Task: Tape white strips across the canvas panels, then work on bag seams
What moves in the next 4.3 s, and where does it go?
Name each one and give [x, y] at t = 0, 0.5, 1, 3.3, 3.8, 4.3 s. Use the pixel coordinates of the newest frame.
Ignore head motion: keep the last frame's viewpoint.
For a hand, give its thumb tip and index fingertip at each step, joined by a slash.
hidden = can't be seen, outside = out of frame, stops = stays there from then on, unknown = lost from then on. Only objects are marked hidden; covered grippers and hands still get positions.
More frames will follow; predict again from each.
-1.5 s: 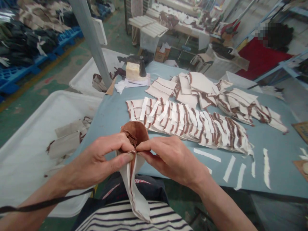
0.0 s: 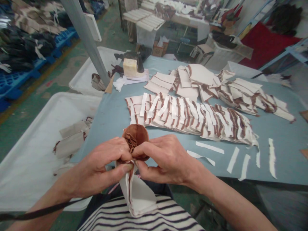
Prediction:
cream canvas bag with brown lining: [135, 175] [137, 179] [128, 168] hidden [149, 146] [131, 160]
white fabric strip: [202, 157] [202, 157] [202, 157] [197, 153] [186, 138] [152, 152]
left hand: [126, 160]/[123, 172] [133, 160]/[127, 176] [124, 153]/[120, 168] unknown
right hand: [140, 159]/[136, 160] [141, 160]/[143, 165] [132, 147]/[134, 155] [207, 149]/[209, 150] [190, 132]/[187, 133] [140, 153]/[143, 153]

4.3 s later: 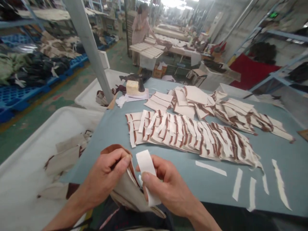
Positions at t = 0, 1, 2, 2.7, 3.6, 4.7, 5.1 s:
cream canvas bag with brown lining: [126, 183] [115, 182] [126, 182] [123, 187] [118, 181] [122, 177] [123, 175]
white fabric strip: [148, 175] [127, 175] [144, 166] [132, 169] [129, 171] [135, 172] [133, 168]
left hand: [129, 157]/[126, 174] [121, 163]/[118, 182] [129, 163]/[127, 180] [128, 165]/[117, 186] [120, 165]/[114, 183] [125, 157]/[122, 175] [127, 157]/[114, 176]
right hand: [135, 175]/[139, 175] [124, 168]/[127, 174] [144, 162]/[138, 166] [133, 168]/[132, 173] [132, 167]/[132, 169] [131, 168]/[137, 178] [131, 162]/[137, 170]

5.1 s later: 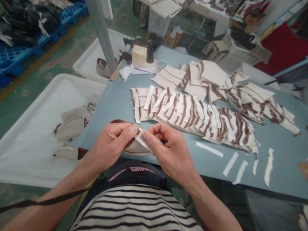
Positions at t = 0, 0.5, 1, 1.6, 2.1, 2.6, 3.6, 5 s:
cream canvas bag with brown lining: [133, 145] [133, 145] [133, 146] [131, 142] [135, 152] [137, 152] [140, 163] [137, 165]
white fabric strip: [143, 140] [140, 139] [139, 141] [147, 160] [153, 170] [154, 193] [148, 213] outside
left hand: [137, 128]/[123, 145] [137, 131]/[125, 147] [134, 132]/[131, 148] [135, 146]/[139, 154] [147, 150]/[146, 159] [142, 158]/[151, 167] [137, 174]/[152, 179] [136, 196]/[112, 190]
right hand: [142, 133]/[147, 142] [142, 134]/[145, 141] [144, 136]/[142, 140] [137, 147]/[147, 147] [150, 141]/[157, 149] [148, 170]/[154, 156] [152, 178]/[154, 176] [137, 184]/[153, 184]

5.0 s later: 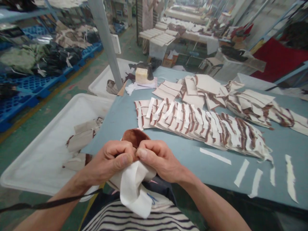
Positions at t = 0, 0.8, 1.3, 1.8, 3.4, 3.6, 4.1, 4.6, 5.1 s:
cream canvas bag with brown lining: [141, 169] [140, 176] [105, 156] [81, 142] stops
white fabric strip: [132, 187] [114, 196] hidden hidden hidden hidden hidden hidden hidden
cream canvas bag with brown lining: [143, 116] [143, 116] [143, 116] [143, 116] [124, 125] [123, 131] [119, 130] [118, 124] [123, 114]
white fabric strip: [140, 117] [140, 117] [140, 117] [140, 117] [117, 138] [114, 142] [119, 141] [124, 129] [148, 125]
left hand: [132, 156]/[117, 168] [116, 177]/[96, 190] unknown
right hand: [134, 153]/[148, 163] [106, 180]/[130, 172] [146, 134]/[146, 138] [150, 143]/[150, 147] [151, 126]/[151, 133] [146, 128]/[147, 136] [123, 132]/[123, 128] [126, 124]/[127, 129] [151, 107]/[155, 119]

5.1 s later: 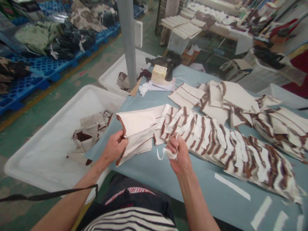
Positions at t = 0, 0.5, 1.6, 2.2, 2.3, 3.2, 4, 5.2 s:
cream canvas bag with brown lining: [138, 132] [141, 145] [161, 174] [164, 180] [164, 183] outside [167, 217] outside
white fabric strip: [168, 152] [172, 145] [177, 174] [180, 175] [179, 178] [186, 210] [178, 204] outside
left hand: [127, 142]/[129, 138] [115, 147]/[114, 148] [147, 158]/[151, 156] [151, 161]/[153, 162] [154, 166]/[156, 164] [161, 203]/[160, 209] [156, 188]/[158, 197] [159, 206]/[151, 209]
right hand: [177, 133]/[176, 143] [167, 140]/[169, 141] [166, 165]/[166, 165] [172, 166]/[174, 166] [170, 168]/[172, 167] [170, 222]/[167, 175] [160, 196]/[169, 178] [183, 196]/[176, 192]

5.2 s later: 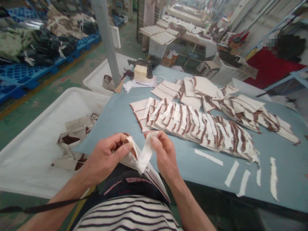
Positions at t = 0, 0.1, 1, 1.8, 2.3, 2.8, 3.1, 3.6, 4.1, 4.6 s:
cream canvas bag with brown lining: [136, 160] [135, 165] [132, 155] [129, 151] [124, 140] [125, 154] [128, 154] [130, 155] [137, 158] [137, 159]
white fabric strip: [146, 153] [148, 152] [143, 152] [140, 150] [135, 135] [136, 148] [140, 153] [141, 152] [148, 169] [143, 170]
left hand: [133, 144]/[130, 153] [134, 143]/[129, 152] [131, 128]/[136, 150] [134, 139]/[134, 146] [130, 135]/[131, 138] [127, 135]/[126, 141] [127, 132]/[126, 138] [132, 135]/[132, 144] [139, 150]/[138, 160] [135, 147]/[133, 157]
right hand: [149, 136]/[148, 140] [155, 132]/[152, 143] [138, 142]/[142, 153] [134, 139]/[140, 152] [134, 135]/[141, 141] [137, 160]/[148, 164] [151, 174]/[158, 173] [165, 153]/[166, 152] [132, 162]/[147, 150] [143, 147]/[145, 156]

